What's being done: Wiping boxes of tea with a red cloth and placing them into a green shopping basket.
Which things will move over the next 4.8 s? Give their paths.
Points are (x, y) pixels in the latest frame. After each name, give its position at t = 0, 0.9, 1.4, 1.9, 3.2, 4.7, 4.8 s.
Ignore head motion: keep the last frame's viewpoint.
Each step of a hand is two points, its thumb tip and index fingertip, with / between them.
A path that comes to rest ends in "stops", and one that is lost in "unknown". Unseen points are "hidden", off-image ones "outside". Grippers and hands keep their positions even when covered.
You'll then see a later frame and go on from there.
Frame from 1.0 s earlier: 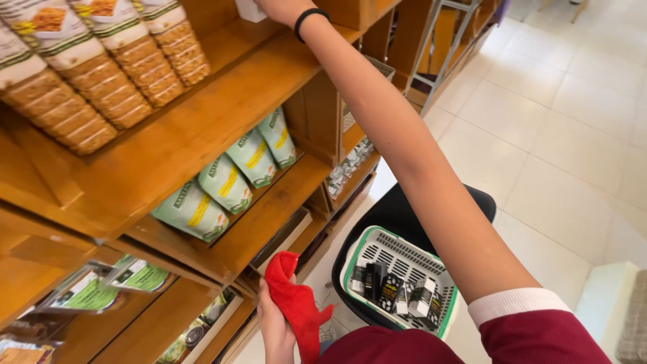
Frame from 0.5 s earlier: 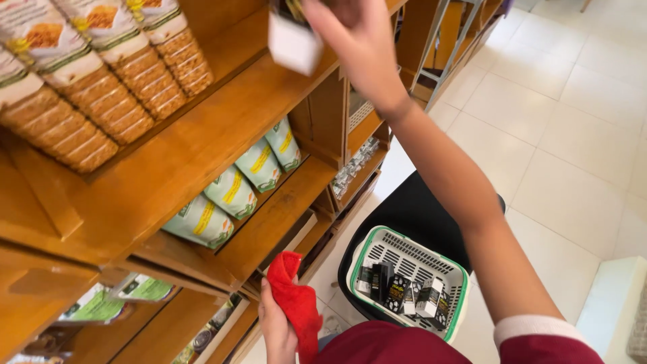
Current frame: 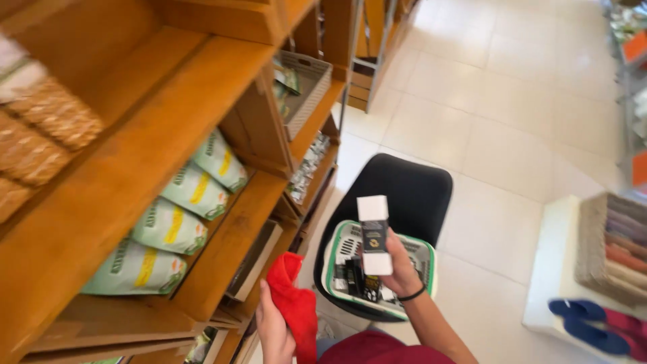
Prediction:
black and white tea box: (374, 236) (399, 251) (413, 256) (440, 236) (442, 235) (424, 266) (421, 266)
red cloth: (293, 303) (388, 262) (412, 251) (428, 256) (416, 267) (413, 241) (399, 239)
left hand: (261, 284)/(280, 271) (389, 217)/(381, 185) (411, 226)/(391, 193) (421, 255)/(417, 228) (400, 237)/(410, 218) (405, 244)/(411, 228) (398, 242)/(405, 231)
right hand: (390, 238)/(369, 226) (408, 241)/(410, 218) (423, 254)/(423, 227) (446, 242)/(445, 217) (438, 248)/(456, 220) (410, 275)/(418, 243) (412, 279)/(422, 244)

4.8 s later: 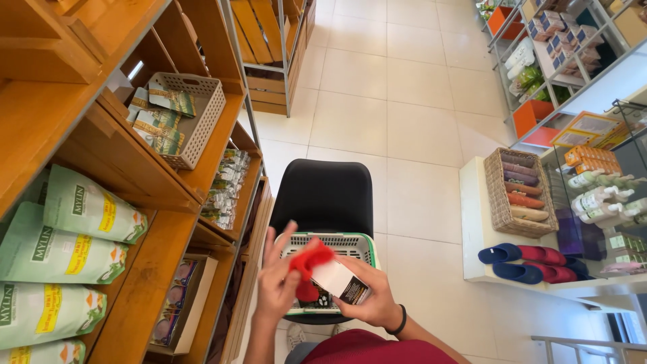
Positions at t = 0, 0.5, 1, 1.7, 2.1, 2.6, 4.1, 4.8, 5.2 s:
black and white tea box: (342, 282) (340, 285) (342, 288) (331, 254) (342, 251) (352, 242) (360, 209) (318, 261) (363, 237)
red cloth: (308, 265) (312, 266) (313, 273) (297, 256) (289, 255) (312, 265) (319, 291) (301, 289) (250, 313)
left hand: (305, 270)/(315, 253) (306, 277)/(313, 274) (305, 282)/(310, 273) (312, 271)/(304, 239) (251, 253)/(269, 236) (327, 284)/(331, 261) (280, 261)/(303, 251) (281, 251)/(303, 244) (220, 287)/(239, 282)
right hand: (337, 299)/(337, 259) (332, 302)/(329, 266) (333, 305)/(329, 265) (347, 254)/(338, 232) (354, 264)/(361, 221) (335, 276)/(368, 220) (352, 228)/(377, 200) (320, 278)/(328, 240) (365, 232)/(367, 237)

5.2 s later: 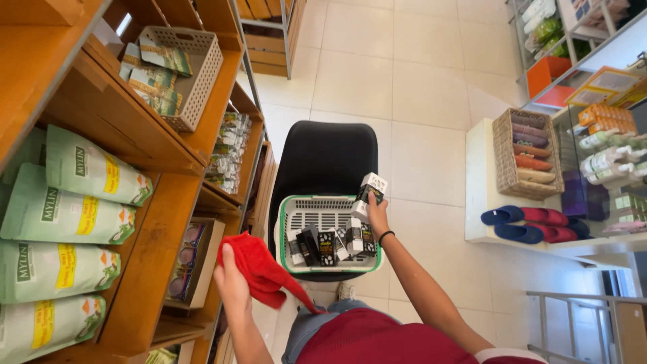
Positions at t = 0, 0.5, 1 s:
black and white tea box: (369, 197) (352, 241) (338, 238)
red cloth: (259, 269) (252, 301) (267, 300)
left hand: (228, 244)/(247, 240) (226, 290)/(243, 286) (244, 286)/(255, 278)
right hand: (371, 192)/(373, 198) (346, 247)/(363, 242) (336, 247)/(344, 240)

